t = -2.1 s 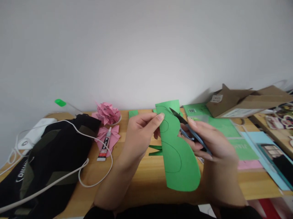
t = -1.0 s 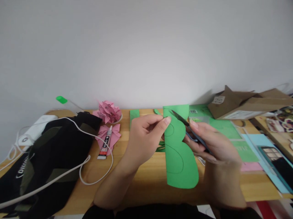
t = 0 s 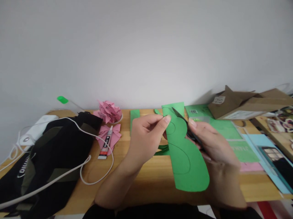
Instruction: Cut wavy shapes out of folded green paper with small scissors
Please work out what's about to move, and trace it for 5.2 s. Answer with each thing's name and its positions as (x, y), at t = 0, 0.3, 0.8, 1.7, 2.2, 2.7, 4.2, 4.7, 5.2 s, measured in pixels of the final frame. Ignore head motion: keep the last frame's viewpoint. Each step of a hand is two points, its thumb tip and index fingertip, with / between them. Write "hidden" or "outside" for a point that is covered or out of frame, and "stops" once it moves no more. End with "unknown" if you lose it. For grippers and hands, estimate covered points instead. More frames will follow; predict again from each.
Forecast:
folded green paper with wavy outline: (183, 151) (183, 152) (182, 154) (184, 154) (185, 154) (185, 155) (182, 157) (175, 155) (180, 153)
small blue-handled scissors: (189, 126) (190, 128) (189, 129) (189, 128) (187, 126) (185, 124) (186, 129) (197, 139) (201, 118)
left hand: (171, 117)/(166, 135) (171, 118)/(165, 137) (171, 118)/(165, 137) (171, 117)/(165, 138) (170, 117)/(163, 138) (169, 117)/(161, 139) (170, 117)/(160, 140) (170, 121)/(157, 142) (178, 125)/(168, 141)
right hand: (187, 119)/(196, 145) (188, 119)/(202, 148) (188, 120)/(197, 148) (187, 123)/(198, 149) (185, 121)/(192, 147) (187, 122)/(189, 147) (184, 124)/(194, 149) (201, 134)/(206, 158) (185, 121)/(189, 125)

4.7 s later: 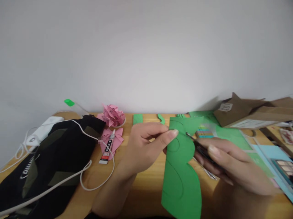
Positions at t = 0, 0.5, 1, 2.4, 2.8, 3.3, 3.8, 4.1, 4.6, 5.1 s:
folded green paper with wavy outline: (180, 168) (185, 165) (196, 179) (184, 153) (181, 154) (182, 156) (166, 145) (171, 152) (176, 154) (176, 155)
small blue-handled scissors: (204, 151) (208, 128) (226, 132) (229, 135) (224, 130) (225, 130) (211, 143) (206, 152) (202, 148) (199, 145)
left hand: (175, 130)/(161, 152) (183, 134)/(173, 151) (193, 142)/(179, 154) (201, 152)/(206, 155) (201, 144)/(199, 160) (200, 145)/(205, 166) (178, 125)/(192, 132) (186, 134)/(191, 154) (191, 135)/(190, 159) (190, 135)/(191, 157)
right hand: (208, 147)/(214, 173) (190, 130)/(195, 135) (201, 135)/(207, 141) (198, 133)/(206, 138) (197, 130)/(205, 135) (202, 130)/(204, 136) (212, 141)/(199, 144) (207, 142)/(202, 162) (204, 135)/(196, 155) (198, 133)/(192, 153)

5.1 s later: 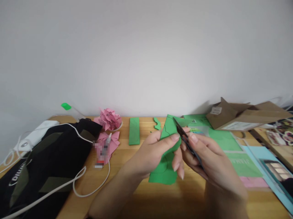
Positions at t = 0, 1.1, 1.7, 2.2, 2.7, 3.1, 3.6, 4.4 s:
folded green paper with wavy outline: (168, 153) (166, 154) (165, 157) (165, 159) stops
small blue-handled scissors: (189, 144) (185, 141) (188, 143) (194, 147) (195, 146) (195, 147) (197, 148) (197, 149)
left hand: (180, 135)/(181, 154) (179, 135)/(174, 164) (181, 138)/(175, 164) (185, 143)/(171, 171) (185, 145)/(169, 168) (185, 145)/(169, 168) (183, 150)/(178, 158) (185, 153)/(177, 160)
right hand: (187, 133)/(183, 152) (185, 135)/(187, 159) (189, 136)/(192, 160) (195, 139)/(202, 165) (197, 140)/(209, 170) (197, 140)/(208, 169) (199, 140)/(212, 170) (200, 142)/(211, 172)

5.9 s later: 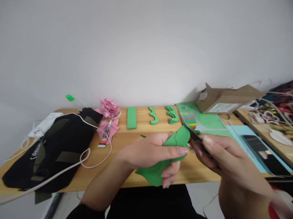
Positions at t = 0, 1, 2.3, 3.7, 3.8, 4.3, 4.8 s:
folded green paper with wavy outline: (166, 158) (160, 150) (145, 134) (151, 134) stops
small blue-handled scissors: (201, 143) (186, 136) (158, 132) (174, 157) stops
green paper offcut: hidden hidden hidden (163, 151) (163, 151) (162, 148) (209, 167)
left hand: (190, 150)/(183, 156) (179, 141)/(175, 150) (142, 122)/(146, 125) (145, 149)/(145, 147) (147, 152)/(146, 147) (147, 153)/(146, 154) (183, 140)/(184, 135)
right hand: (202, 136)/(213, 162) (186, 133)/(193, 151) (150, 134)/(154, 140) (177, 157)/(174, 153) (176, 153)/(175, 147) (171, 146)/(171, 138) (227, 179)/(226, 174)

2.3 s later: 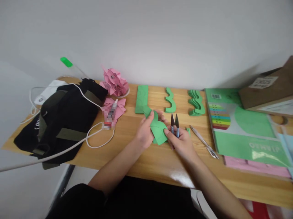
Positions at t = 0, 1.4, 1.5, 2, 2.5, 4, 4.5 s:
folded green paper with wavy outline: (157, 127) (166, 129) stops
small blue-handled scissors: (175, 128) (187, 156) stops
green paper offcut: hidden (173, 147) (173, 146) (175, 146) (237, 187) (232, 139) hidden
green pack of colored paper: (240, 125) (240, 125) (240, 125) (240, 125) (240, 125) (255, 123) (243, 127)
left hand: (156, 110)/(161, 115) (153, 140)/(154, 137) (154, 143)/(154, 137) (155, 147)/(154, 148) (207, 143)/(209, 136) (261, 131)/(247, 127) (208, 161)/(207, 153)
right hand: (165, 128)/(167, 134) (189, 157)/(187, 151) (190, 152)/(190, 145) (186, 144)/(189, 135) (265, 213)/(263, 205) (241, 136)/(244, 133) (253, 171)/(247, 166)

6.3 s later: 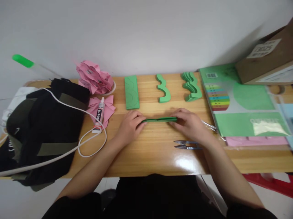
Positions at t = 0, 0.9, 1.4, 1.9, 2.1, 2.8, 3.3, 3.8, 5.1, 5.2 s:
folded green paper with wavy outline: (159, 120) (161, 120) (161, 116) (161, 116) (160, 116) (160, 116) (160, 120) (161, 124) (151, 115) (151, 116)
left hand: (145, 122)/(147, 120) (147, 122)/(147, 124) (145, 120)/(144, 128) (145, 119)/(144, 124) (145, 120)/(145, 123) (146, 119)/(145, 119) (143, 125)/(140, 131) (147, 131)/(141, 138) (148, 122)/(144, 131) (148, 123)/(144, 133)
right hand: (172, 121)/(169, 120) (172, 121)/(170, 124) (172, 115)/(175, 123) (172, 115)/(175, 122) (172, 115)/(174, 122) (173, 115)/(175, 122) (176, 116)/(179, 123) (177, 119)/(182, 125) (200, 147)/(195, 146) (199, 146)/(195, 146)

